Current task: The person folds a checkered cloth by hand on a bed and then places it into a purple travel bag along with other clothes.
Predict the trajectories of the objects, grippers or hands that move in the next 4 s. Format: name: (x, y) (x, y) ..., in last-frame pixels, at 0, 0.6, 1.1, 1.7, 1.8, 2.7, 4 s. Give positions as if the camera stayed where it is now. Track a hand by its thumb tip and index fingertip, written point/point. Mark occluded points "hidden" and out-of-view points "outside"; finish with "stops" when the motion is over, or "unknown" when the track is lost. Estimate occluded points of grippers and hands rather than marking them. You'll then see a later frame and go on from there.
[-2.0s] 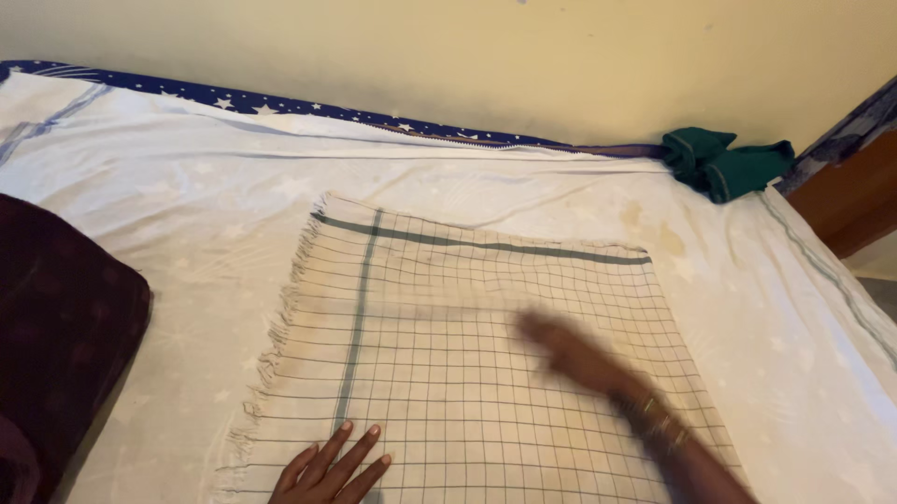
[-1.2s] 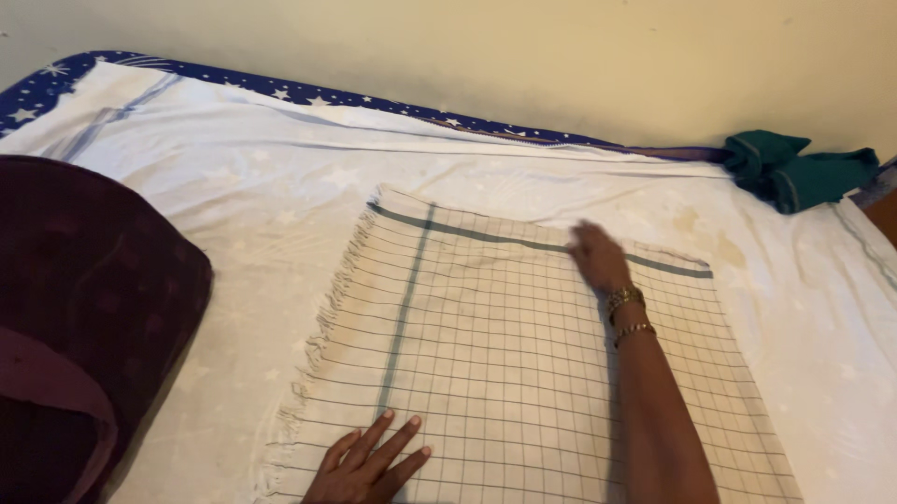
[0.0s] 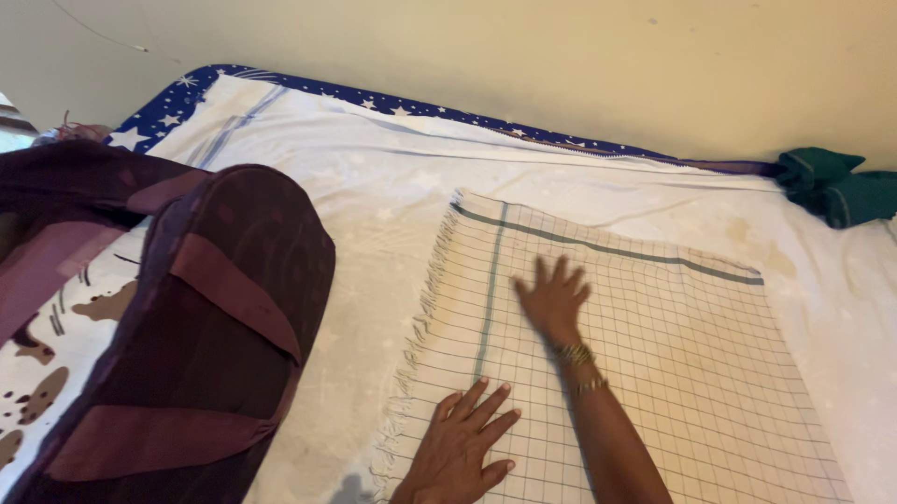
white checkered cloth with green stripes: (597, 367) (597, 367) (597, 367) (597, 367) (597, 367) (597, 367) (574, 355)
left hand: (512, 468)/(512, 414) (508, 468)/(510, 414) (512, 466)/(508, 416) (509, 469)/(508, 418) (513, 467)/(509, 418) (512, 467)/(507, 421) (476, 441)/(487, 423)
right hand: (513, 280)/(537, 255) (558, 295)/(567, 268) (625, 247)/(646, 230) (580, 270)/(582, 248) (591, 266)/(592, 249) (542, 278)/(538, 257) (753, 273)/(746, 266)

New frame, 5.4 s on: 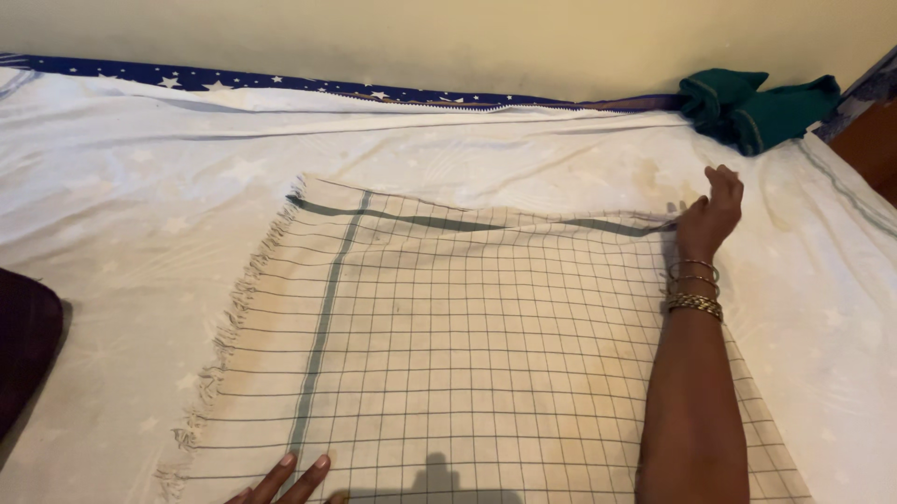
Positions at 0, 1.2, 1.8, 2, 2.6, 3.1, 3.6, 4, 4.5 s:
white checkered cloth with green stripes: (479, 357) (486, 384) (486, 384) (500, 387) (507, 408) (503, 423) (514, 399) (509, 386) (509, 389)
left hand: outside/(336, 488) outside outside outside outside outside outside outside outside
right hand: (709, 204)/(704, 175) (411, 221)/(417, 185) outside outside outside outside outside outside outside

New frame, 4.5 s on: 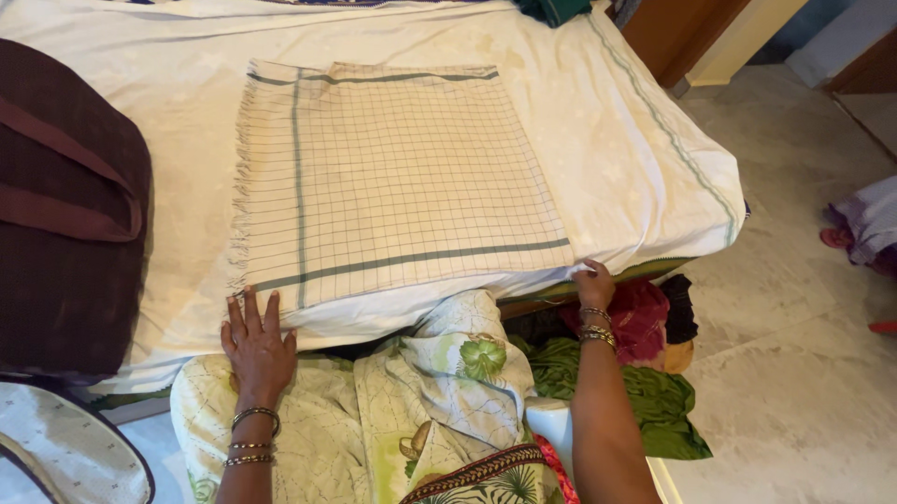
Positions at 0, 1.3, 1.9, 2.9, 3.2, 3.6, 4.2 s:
white checkered cloth with green stripes: (392, 162) (396, 165) (394, 173) (396, 178) (358, 183) (318, 191) (320, 191)
left hand: (293, 332)/(274, 293) (293, 339)/(280, 297) (280, 348)/(278, 321) (300, 346)/(301, 317) (274, 348)/(265, 322) (254, 344)/(233, 323) (259, 343)/(248, 324)
right hand: (576, 268)/(587, 258) (581, 269)/(580, 262) (571, 261)/(579, 263) (572, 236)/(574, 233) (418, 184)/(415, 172) (256, 315)/(255, 307) (301, 319)/(290, 302)

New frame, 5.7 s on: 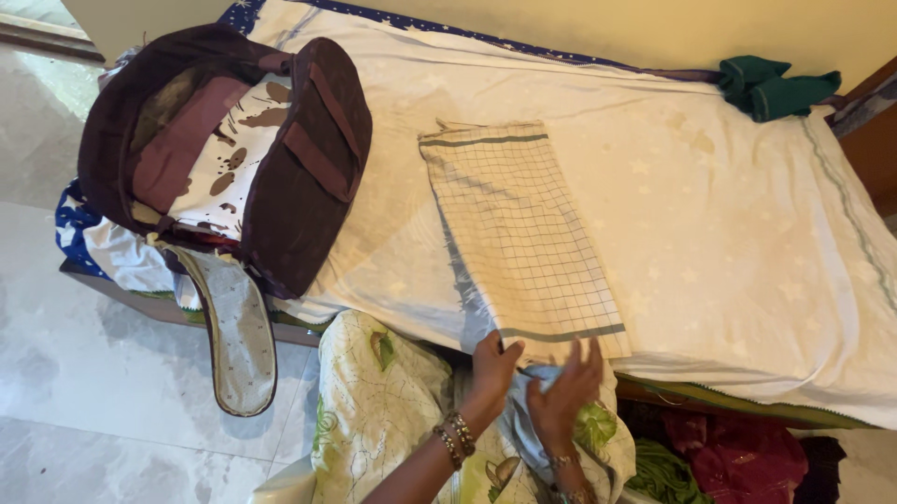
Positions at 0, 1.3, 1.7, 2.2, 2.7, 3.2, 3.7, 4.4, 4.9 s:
white checkered cloth with green stripes: (516, 235) (723, 261) (589, 223) (549, 248) (550, 247) (557, 246) stops
left hand: (523, 343)/(522, 341) (483, 173)/(483, 171) (422, 222)/(424, 221) (410, 287)/(410, 284) (411, 281)/(413, 274) (469, 264)/(459, 237) (474, 260)/(477, 243) (471, 265)/(472, 254) (456, 265)/(452, 263)
right hand: (539, 367)/(577, 339) outside (800, 283)/(790, 260) (686, 324)/(689, 309) (424, 282)/(424, 260) (483, 242)/(494, 213) (480, 266)/(494, 237) (479, 264)/(484, 257) (465, 278)/(469, 263)

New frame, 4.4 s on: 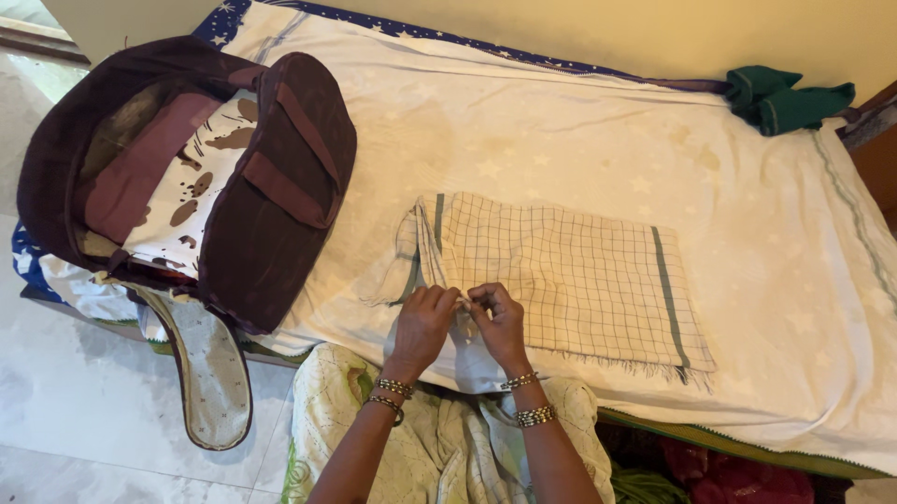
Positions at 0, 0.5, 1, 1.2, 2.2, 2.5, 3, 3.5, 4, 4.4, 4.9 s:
white checkered cloth with green stripes: (555, 280) (555, 282) (555, 281) (553, 282) (555, 281) (559, 280) (562, 274) (544, 272) (529, 269) (522, 271) (565, 134)
left hand: (456, 308)/(456, 295) (440, 305)/(436, 304) (432, 307)/(424, 312) (424, 296)/(419, 306) (444, 295)/(446, 285) (459, 284)/(449, 273) (429, 181)/(434, 183) (408, 174)/(408, 181) (401, 175)/(405, 154) (406, 162)/(399, 159) (377, 32)/(379, 29)
right hand: (466, 302)/(471, 294) (451, 318)/(455, 302) (441, 323)/(447, 310) (444, 330)/(448, 315) (482, 340)/(498, 286) (498, 265)/(497, 253) (444, 287)/(445, 267) (379, 343)/(371, 305) (618, 228)/(610, 206) (673, 233)/(665, 231) (870, 158)/(851, 154)

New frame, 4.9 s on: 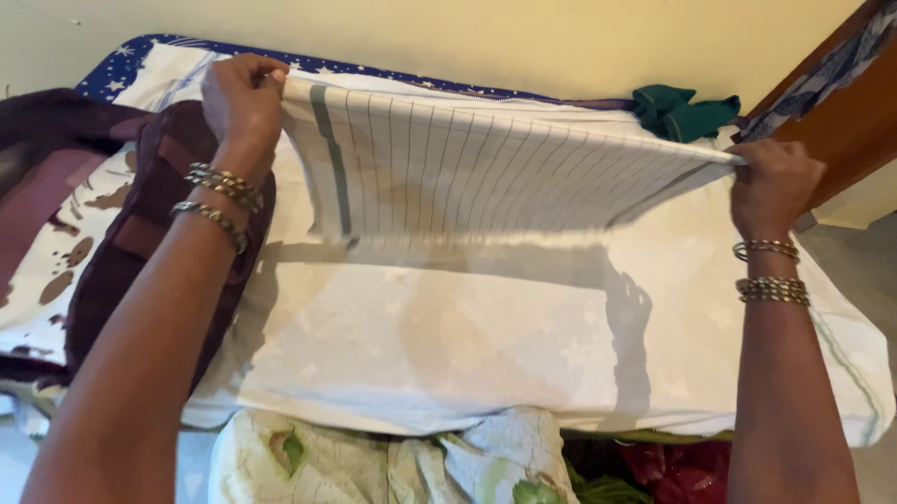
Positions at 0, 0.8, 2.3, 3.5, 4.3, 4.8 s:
white checkered cloth with green stripes: (484, 168) (473, 299) (478, 297) (469, 315) (470, 296) (470, 296)
left hand: (284, 79)/(286, 77) (326, 361)/(308, 350) (300, 364)/(289, 355) (369, 293)/(361, 265) (413, 257)/(410, 229) (358, 247)/(358, 222)
right hand: (745, 173)/(730, 171) (641, 372)/(634, 355) (630, 354)/(650, 353) (603, 239)/(610, 241) (525, 263)/(530, 235) (588, 258)/(599, 244)

